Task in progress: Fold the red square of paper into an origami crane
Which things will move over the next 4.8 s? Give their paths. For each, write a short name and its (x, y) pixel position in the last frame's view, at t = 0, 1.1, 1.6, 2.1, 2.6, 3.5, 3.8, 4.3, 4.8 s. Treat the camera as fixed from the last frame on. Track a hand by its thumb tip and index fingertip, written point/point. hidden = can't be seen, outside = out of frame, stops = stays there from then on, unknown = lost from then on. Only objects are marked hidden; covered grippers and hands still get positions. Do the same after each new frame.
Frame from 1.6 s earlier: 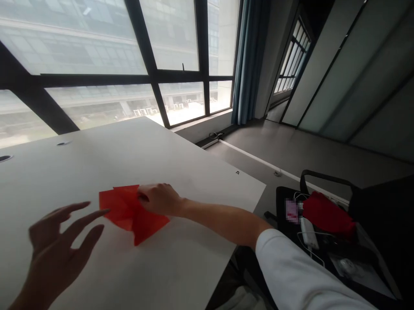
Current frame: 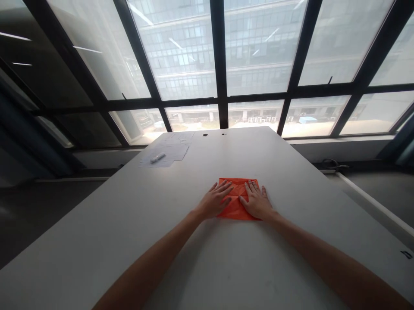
red origami paper: (237, 198) (240, 200) (238, 201) (240, 196) (231, 190) (234, 201) stops
left hand: (229, 199)/(234, 187) (227, 199)/(220, 183) (226, 200)/(227, 186) (221, 189)/(221, 178) (197, 179)/(207, 173) (230, 206)/(228, 188) (231, 206)/(229, 188) (231, 205)/(230, 189) (233, 208)/(231, 189)
right hand: (239, 198)/(245, 184) (250, 192)/(257, 182) (253, 190)/(256, 173) (255, 180)/(253, 180) (251, 196)/(247, 202) (242, 199)/(239, 187) (243, 201)/(240, 188) (242, 201)/(239, 188) (241, 205)/(238, 191)

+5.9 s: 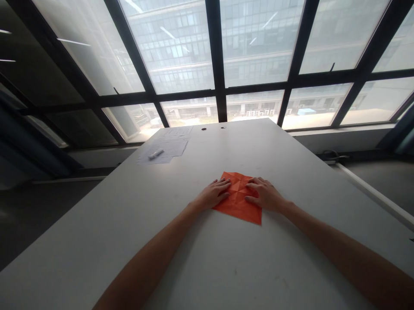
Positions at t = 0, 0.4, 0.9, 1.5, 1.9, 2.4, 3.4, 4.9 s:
red origami paper: (238, 195) (237, 194) (238, 194) (239, 194) (239, 193) (241, 194) (241, 196) (242, 205)
left hand: (229, 194)/(234, 182) (228, 190)/(231, 186) (229, 191)/(233, 181) (238, 198)/(231, 191) (235, 196)/(235, 189) (237, 199)/(235, 185) (235, 197)/(237, 187) (233, 194)/(235, 197)
right hand: (246, 198)/(245, 188) (247, 194)/(242, 187) (245, 194)/(245, 194) (245, 195)/(247, 195) (250, 185)/(248, 187) (251, 190)/(246, 187) (251, 191)/(247, 189) (250, 195)/(242, 193)

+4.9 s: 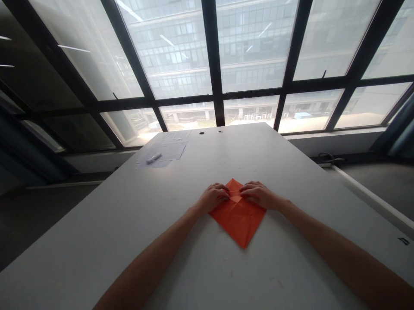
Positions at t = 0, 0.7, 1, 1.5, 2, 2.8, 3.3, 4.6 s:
red origami paper: (238, 208) (238, 212) (238, 214) (239, 214) (244, 209) (235, 196) (235, 204) (236, 202)
left hand: (230, 197)/(231, 200) (229, 201)/(231, 200) (229, 200)/(230, 203) (228, 197)/(231, 198) (238, 215)/(234, 198) (232, 187)/(232, 190) (229, 194)/(233, 183) (237, 210)/(238, 190)
right hand: (246, 198)/(239, 197) (247, 195)/(244, 197) (246, 196)/(246, 200) (247, 195)/(245, 198) (251, 188)/(248, 189) (250, 177)/(246, 189) (241, 196)/(237, 187) (239, 205)/(236, 188)

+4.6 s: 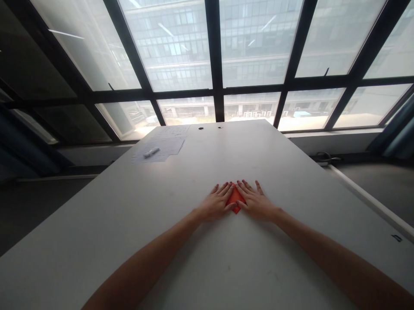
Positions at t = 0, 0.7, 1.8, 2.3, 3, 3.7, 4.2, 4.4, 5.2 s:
left hand: (236, 206)/(237, 186) (234, 198)/(232, 183) (237, 205)/(237, 195) (237, 205)/(235, 194) (234, 198)/(235, 197) (234, 197)/(235, 198) (237, 204)/(234, 198) (237, 205)/(234, 198) (233, 196)/(235, 196)
right hand: (238, 201)/(235, 184) (240, 196)/(233, 185) (254, 193)/(245, 191) (245, 205)/(242, 199) (244, 204)/(241, 197) (244, 205)/(243, 202) (243, 204)/(242, 202) (243, 196)/(243, 199) (243, 194)/(244, 198)

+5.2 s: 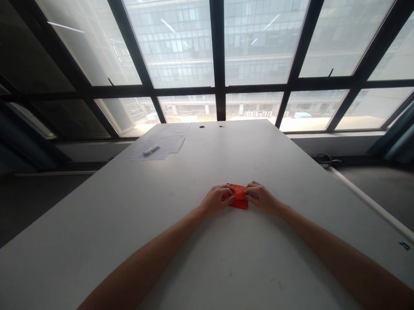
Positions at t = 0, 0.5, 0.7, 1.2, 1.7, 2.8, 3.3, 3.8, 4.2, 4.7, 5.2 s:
left hand: (234, 198)/(236, 198) (232, 198)/(234, 193) (232, 196)/(237, 196) (230, 201)/(236, 199) (231, 202)/(238, 198) (231, 201)/(236, 200) (224, 194)/(232, 193) (239, 209)/(239, 195) (239, 211)/(239, 194) (238, 211)/(240, 193) (232, 200)/(237, 195)
right hand: (245, 195)/(245, 199) (244, 193)/(246, 196) (244, 194)/(245, 194) (247, 192)/(244, 191) (245, 195)/(236, 189) (248, 191)/(241, 182) (242, 199)/(238, 197) (246, 188)/(244, 182) (249, 190)/(245, 185) (250, 193)/(242, 192) (242, 193)/(243, 199)

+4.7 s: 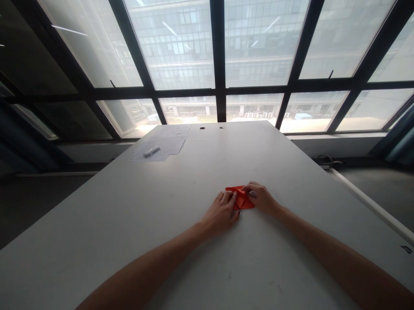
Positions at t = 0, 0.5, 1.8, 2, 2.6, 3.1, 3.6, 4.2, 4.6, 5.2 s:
left hand: (238, 213)/(240, 195) (232, 202)/(237, 197) (234, 200)/(235, 199) (233, 200)/(235, 200) (233, 200)/(234, 201) (232, 199)/(232, 200) (232, 200)/(232, 202) (241, 213)/(246, 199) (240, 213)/(244, 203) (240, 212)/(246, 203)
right hand: (250, 195)/(242, 193) (242, 195)/(243, 201) (245, 196)/(238, 197) (246, 196)/(237, 196) (241, 199)/(238, 202) (240, 199)/(238, 202) (240, 199)/(238, 202) (242, 198)/(237, 185) (253, 188)/(245, 179) (241, 202)/(237, 187)

